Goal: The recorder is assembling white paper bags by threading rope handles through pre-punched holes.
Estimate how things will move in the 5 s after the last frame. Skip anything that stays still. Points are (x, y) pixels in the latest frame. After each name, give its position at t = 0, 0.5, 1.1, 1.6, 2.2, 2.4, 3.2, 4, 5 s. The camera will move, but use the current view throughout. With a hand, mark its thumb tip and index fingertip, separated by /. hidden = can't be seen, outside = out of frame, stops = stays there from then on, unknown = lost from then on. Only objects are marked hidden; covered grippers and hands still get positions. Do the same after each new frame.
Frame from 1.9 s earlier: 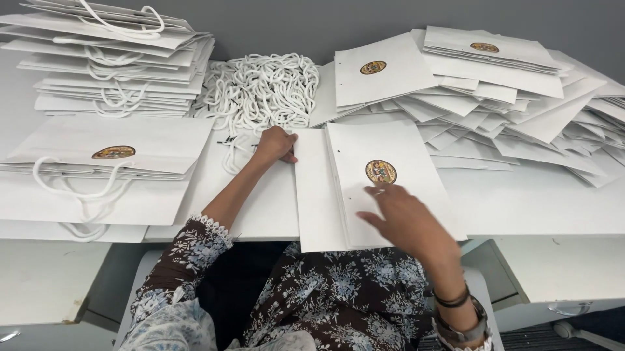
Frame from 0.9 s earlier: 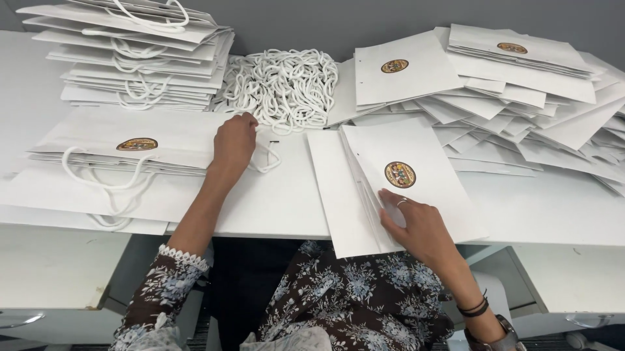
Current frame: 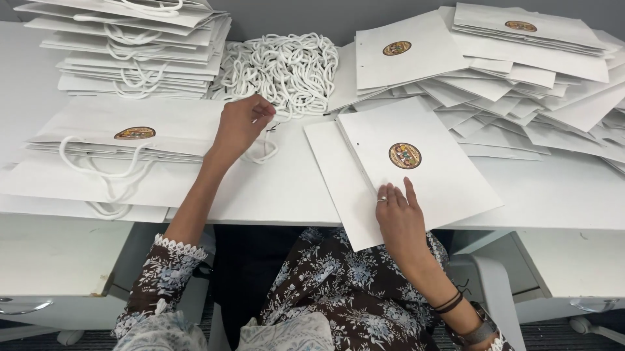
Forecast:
white paper bag with round logo: (398, 173) (396, 177) (393, 182) (389, 184) (387, 182) (385, 181) (381, 181) stops
white rope handle with black tips: (262, 138) (268, 152) (272, 154) (308, 176) (314, 176) (313, 176) (312, 178) (311, 178) (305, 177)
left hand: (270, 116)/(270, 111) (291, 152)/(295, 149) (285, 161)/(290, 152) (363, 176)/(366, 171) (377, 188)/(379, 183) (378, 190)/(379, 186) (374, 194)/(372, 190) (375, 191)/(375, 186) (376, 181)/(375, 176)
right hand: (392, 206)/(385, 186) (393, 216)/(382, 192) (384, 223)/(379, 200) (379, 213)/(390, 202) (382, 213)/(393, 181) (387, 210)/(393, 186) (381, 216)/(391, 192) (386, 210)/(393, 190) (390, 204)/(384, 189)

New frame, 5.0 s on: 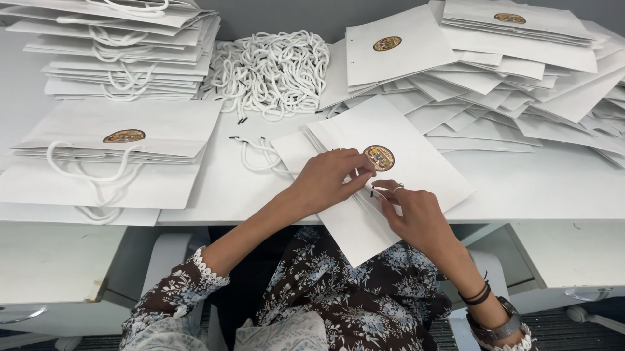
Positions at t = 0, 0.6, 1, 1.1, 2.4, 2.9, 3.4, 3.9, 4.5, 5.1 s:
white rope handle with black tips: (298, 175) (297, 175) (300, 177) (300, 177) (318, 166) (315, 138) (298, 120) (298, 138) (306, 155) (328, 169)
left hand: (368, 176)/(368, 172) (365, 194)/(355, 193) (365, 198)/(360, 195) (364, 198)/(360, 195) (326, 174)/(325, 169) (308, 124)/(307, 125) (245, 78)/(251, 75) (270, 106)/(275, 106) (289, 107)/(291, 114) (304, 141)/(310, 141)
right hand: (383, 200)/(377, 184) (383, 202)/(376, 191) (381, 202)/(377, 191) (381, 202)/(376, 191) (378, 211)/(374, 202) (397, 213)/(389, 204) (405, 209)/(397, 176) (400, 208)/(376, 186) (357, 202)/(352, 180) (361, 197)/(374, 174)

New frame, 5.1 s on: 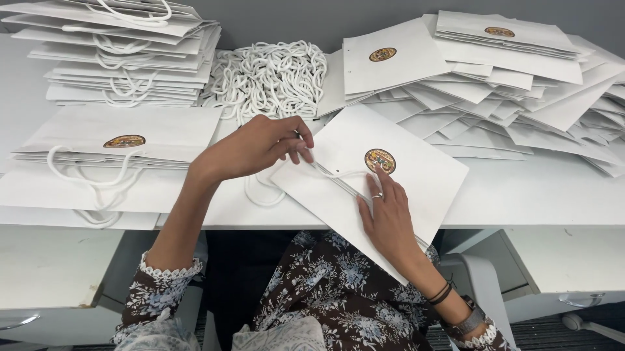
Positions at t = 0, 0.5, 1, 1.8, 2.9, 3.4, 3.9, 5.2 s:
white rope handle with black tips: (327, 173) (333, 161) (320, 169) (339, 164) (341, 161) (341, 159) (343, 165) (347, 165)
left hand: (304, 145)/(309, 146) (309, 120)/(316, 118) (306, 125)/(303, 115) (333, 171)/(331, 165) (320, 171)/(325, 169) (319, 163)/(325, 160) (337, 171)/(334, 163) (328, 172)/(323, 173)
right hand: (359, 200)/(372, 178) (367, 196)/(380, 194) (389, 210)/(369, 184) (382, 207)/(366, 182) (382, 209)/(368, 184) (383, 208)/(367, 183) (388, 209)/(368, 181) (385, 195)/(375, 179)

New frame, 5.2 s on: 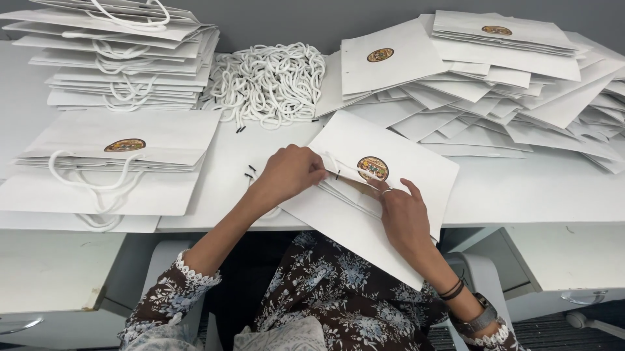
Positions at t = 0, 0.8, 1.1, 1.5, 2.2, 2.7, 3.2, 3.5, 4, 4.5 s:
white paper bag with round logo: (365, 193) (365, 195) (365, 197) (365, 195) (363, 196) (364, 194) (365, 202) (364, 214) stops
white rope handle with black tips: (270, 215) (270, 215) (270, 215) (270, 215) (270, 215) (270, 215) (270, 215) (270, 215) (270, 215) (255, 238)
left hand: (326, 173)/(321, 174) (331, 184)/(326, 181) (316, 178)/(313, 177) (333, 175)/(324, 173) (333, 165)/(328, 160) (323, 146)/(325, 130) (346, 171)/(352, 167) (348, 179)/(356, 175) (277, 168)/(282, 162) (255, 194)/(260, 174)
right hand: (383, 195)/(373, 179) (383, 195)/(384, 198) (382, 200)/(374, 187) (376, 211)/(359, 188) (370, 210)/(352, 189) (363, 213)/(369, 187) (394, 192)/(393, 181) (397, 190)/(397, 185) (406, 197)/(375, 173) (404, 196)/(373, 178)

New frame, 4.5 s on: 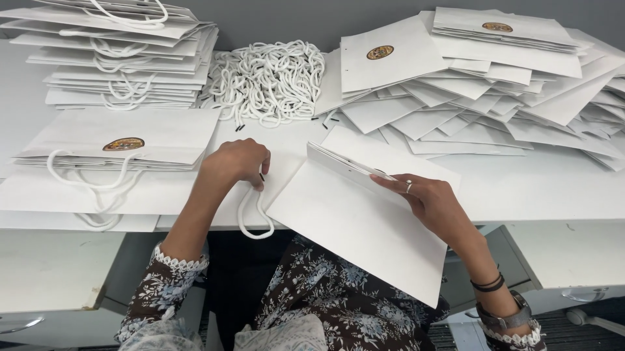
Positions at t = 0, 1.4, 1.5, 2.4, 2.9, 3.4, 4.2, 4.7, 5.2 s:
white paper bag with round logo: (367, 208) (369, 200) (369, 200) (370, 200) (373, 199) (374, 200) (350, 203) (334, 207) (323, 211)
white rope handle with black tips: (256, 235) (256, 208) (256, 208) (245, 203) (255, 198) (265, 198) (248, 193) (291, 189) (288, 191)
left hand: (256, 192)/(261, 172) (259, 149)/(257, 143) (256, 145)/(257, 140) (343, 179)/(343, 171) (349, 184)/(354, 179) (347, 182)/(355, 174) (324, 162)/(333, 158) (372, 190)/(375, 182) (368, 191)/(368, 186)
right hand: (405, 193)/(375, 175) (408, 196)/(364, 183) (399, 197)/(370, 183) (411, 202)/(362, 181) (409, 199)/(368, 172) (410, 196)/(368, 175) (391, 198)/(389, 183) (390, 200)/(391, 190) (373, 205)/(373, 192)

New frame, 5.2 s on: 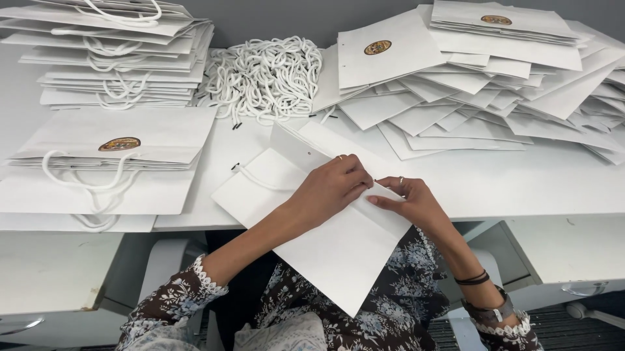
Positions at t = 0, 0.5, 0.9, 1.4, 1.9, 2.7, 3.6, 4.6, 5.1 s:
white rope handle with black tips: (285, 190) (286, 189) (286, 191) (286, 194) (281, 199) (275, 204) (290, 200) (289, 207) (292, 195)
left hand: (365, 189)/(366, 184) (365, 193)/(365, 185) (365, 199)/(367, 177) (367, 199)/(361, 183) (366, 197)/(362, 187) (354, 191)/(350, 190) (356, 214)/(342, 206) (356, 209)/(346, 200) (341, 189)/(342, 184)
right hand: (371, 203)/(371, 190) (371, 203)/(372, 188) (370, 207)/(371, 184) (369, 213)/(371, 195) (364, 207)/(372, 202) (360, 212)/(366, 206) (367, 204)/(371, 199) stops

